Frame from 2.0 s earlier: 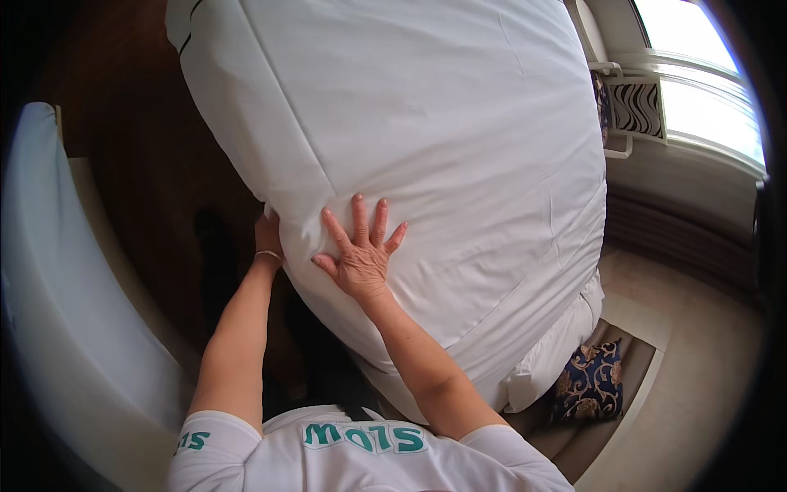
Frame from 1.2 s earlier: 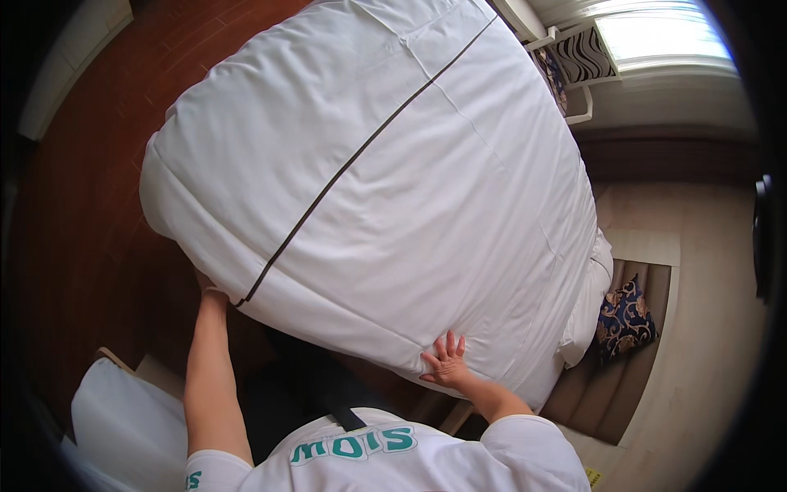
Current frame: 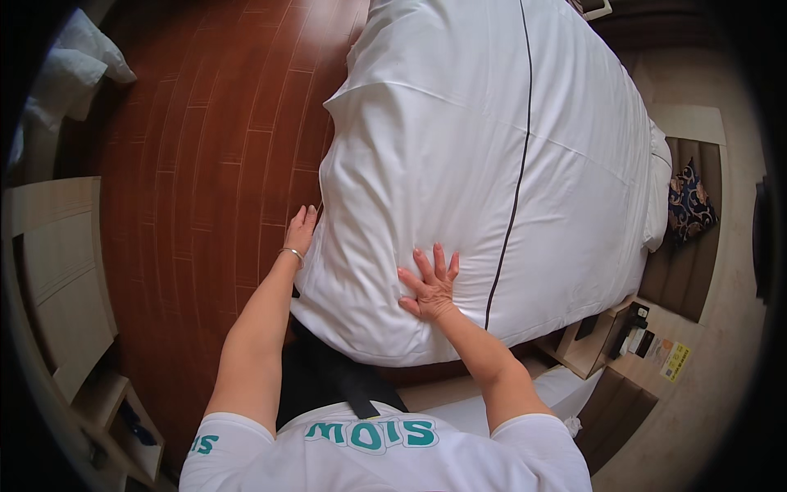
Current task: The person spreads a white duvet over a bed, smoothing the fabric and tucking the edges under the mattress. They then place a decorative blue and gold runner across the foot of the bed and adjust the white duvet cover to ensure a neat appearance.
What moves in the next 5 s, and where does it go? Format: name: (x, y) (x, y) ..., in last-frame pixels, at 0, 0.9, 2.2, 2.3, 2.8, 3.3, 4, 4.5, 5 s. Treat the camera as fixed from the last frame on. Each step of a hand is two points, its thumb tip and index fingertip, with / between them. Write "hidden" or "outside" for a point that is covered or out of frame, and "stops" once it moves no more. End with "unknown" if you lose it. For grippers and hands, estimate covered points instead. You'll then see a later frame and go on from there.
white duvet with dark stripe: (473, 178) (490, 110) (498, 93) (508, 78) (502, 28) (537, 13) (562, 4) (580, 42) (623, 72)
left hand: (312, 203)/(304, 202) (345, 108)/(331, 118) (287, 5)/(307, 24) outside outside outside outside outside outside/(581, 1)
right hand: (398, 298)/(398, 272) (366, 266)/(413, 253) (317, 279)/(309, 281) (322, 274)/(311, 276) outside outside outside outside (603, 45)/(598, 46)

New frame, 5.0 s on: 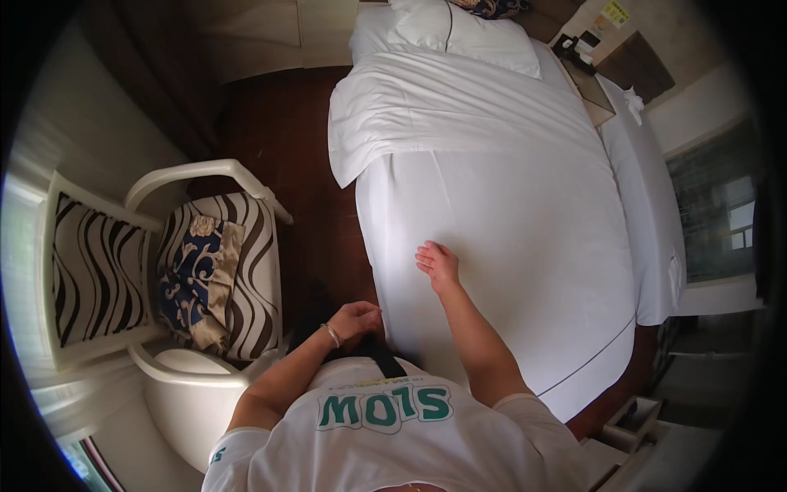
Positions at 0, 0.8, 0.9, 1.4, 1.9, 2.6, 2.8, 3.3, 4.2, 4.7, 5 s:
white duvet with dark stripe: (492, 228) (449, 128) (449, 128) (411, 106) (409, 104) (433, 120) (450, 152) (506, 199) (542, 333) (547, 376) (557, 396)
left hand: (377, 313)/(381, 313) (330, 145)/(326, 150) (328, 129)/(323, 135) (306, 99)/(309, 105) (275, 102)/(266, 109) (354, 82)/(350, 86) (341, 105)/(337, 105) (399, 217)/(401, 214) (468, 367)/(497, 367) (471, 421)/(496, 412) (474, 460)/(491, 451)
right hand: (429, 244)/(425, 244) (392, 182)/(389, 188) (394, 184)/(389, 192) (395, 191)/(389, 198) (385, 179)/(378, 186) (385, 187)/(377, 192) (362, 193)/(364, 204) (365, 301)/(373, 290) (329, 395)/(335, 395) (380, 486)/(384, 484) outside

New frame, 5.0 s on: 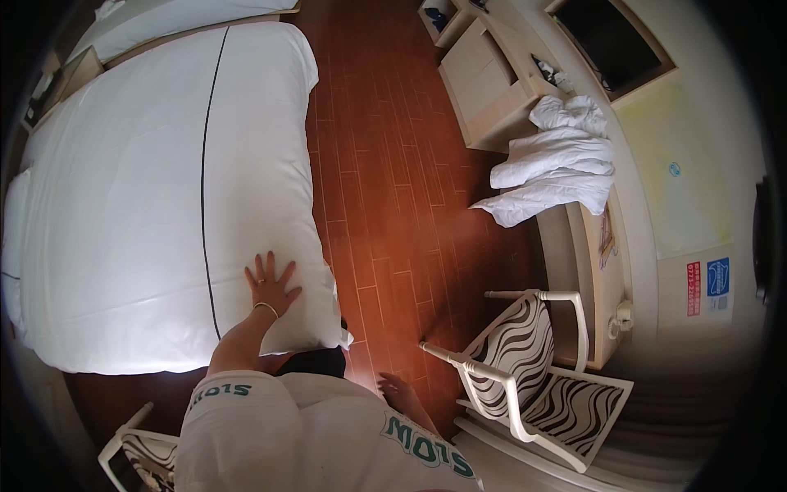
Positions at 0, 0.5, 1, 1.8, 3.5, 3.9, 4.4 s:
white duvet with dark stripe: (172, 203) (167, 200) (167, 200) (217, 97) (126, 94) (109, 107) (85, 124)
left hand: (298, 290)/(292, 264) (339, 281)/(335, 287) (338, 197)/(338, 205) (355, 52)/(350, 55) (182, 40)/(184, 46) (103, 81)/(102, 92) (94, 94)/(97, 98)
right hand: (383, 386)/(381, 376) (476, 302)/(474, 301) (421, 131)/(418, 134) (308, 60)/(307, 72) (203, 9)/(201, 14) (159, 19)/(158, 24) (66, 100)/(64, 105)

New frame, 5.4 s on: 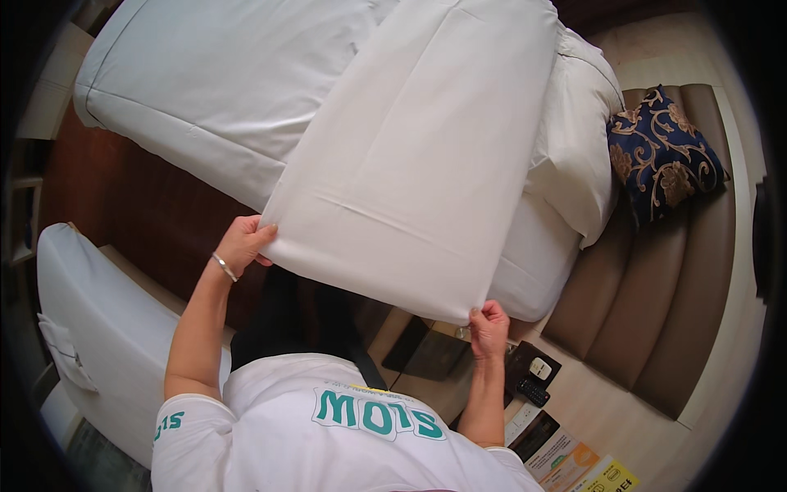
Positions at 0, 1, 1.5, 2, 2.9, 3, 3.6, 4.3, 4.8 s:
white duvet with dark stripe: (357, 129) (355, 149) (375, 121) (362, 148) (291, 78) (292, 62) (260, 34) (246, 18) (213, 4)
left hand: (280, 224)/(285, 230) (290, 219)/(291, 217) (253, 204)/(259, 211) (242, 234)/(250, 235) (235, 238)/(240, 233) (190, 249)/(193, 243) (110, 278)/(113, 277) (66, 156)/(70, 155) (59, 106)/(61, 107)
right hand: (471, 303)/(475, 307) (454, 281)/(448, 277) (418, 229)/(424, 217) (366, 217)/(362, 207) (305, 183)/(307, 147) (321, 110)/(341, 88) (234, 53)/(258, 37) (97, 111)/(103, 88) (102, 43)/(117, 25)

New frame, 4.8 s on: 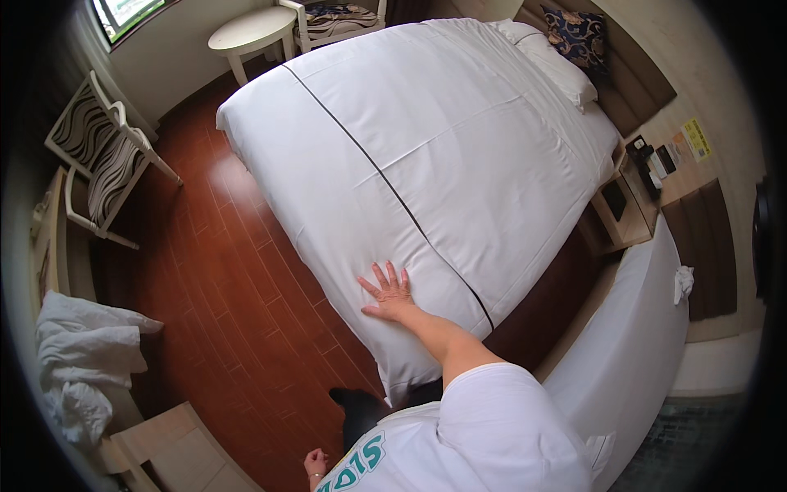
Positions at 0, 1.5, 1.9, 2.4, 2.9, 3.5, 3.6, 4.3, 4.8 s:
white duvet with dark stripe: (424, 178) (365, 181) (368, 169) (376, 137) (387, 103) (402, 73) (402, 73) (462, 70) (476, 61)
left hand: (320, 447)/(320, 446) (223, 216)/(233, 218) (207, 179)/(229, 186) (208, 183)/(206, 185) (221, 102)/(224, 102) (256, 59)/(259, 60) (265, 55)/(269, 57) (412, 22)/(414, 24) (471, 27)/(473, 26)
right hand: (368, 313)/(364, 280) (300, 295)/(302, 306) (291, 319)/(287, 328) (239, 184)/(246, 179) (252, 101)/(273, 93) (252, 90)/(270, 87) (261, 88)/(274, 87) (455, 69)/(464, 73) (422, 26)/(420, 29)

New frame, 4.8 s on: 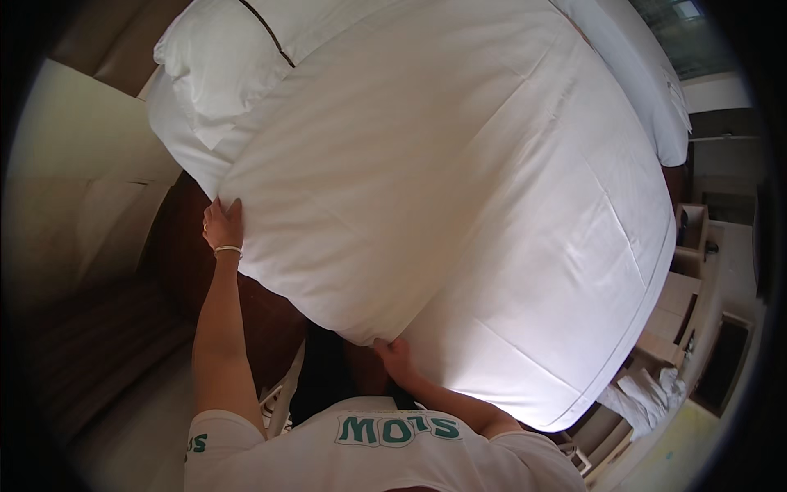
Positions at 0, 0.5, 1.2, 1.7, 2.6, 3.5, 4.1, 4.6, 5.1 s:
white duvet with dark stripe: (455, 197) (418, 202) (437, 226) (497, 253) (501, 289) (561, 354) (574, 406) (553, 418) (574, 417)
blue and gold bed runner: (297, 444) (297, 444) (297, 444) (297, 444) (297, 444) (297, 444) (297, 444) (296, 449) (338, 470)
left hand: (233, 208)/(218, 203) (222, 208)/(220, 223) (261, 271)/(256, 266) (393, 348)/(398, 345) (375, 369)/(374, 363) (432, 368)/(472, 343) (510, 399)/(542, 396) (499, 403)/(499, 403) (438, 471)/(438, 470)
right hand: (375, 344)/(373, 340) (381, 347)/(378, 346) (470, 275)/(483, 255) (425, 367)/(424, 359) (429, 386)/(418, 381) (503, 396)/(505, 389) (442, 475)/(441, 472) (339, 449)/(336, 466) (370, 485)/(374, 483)

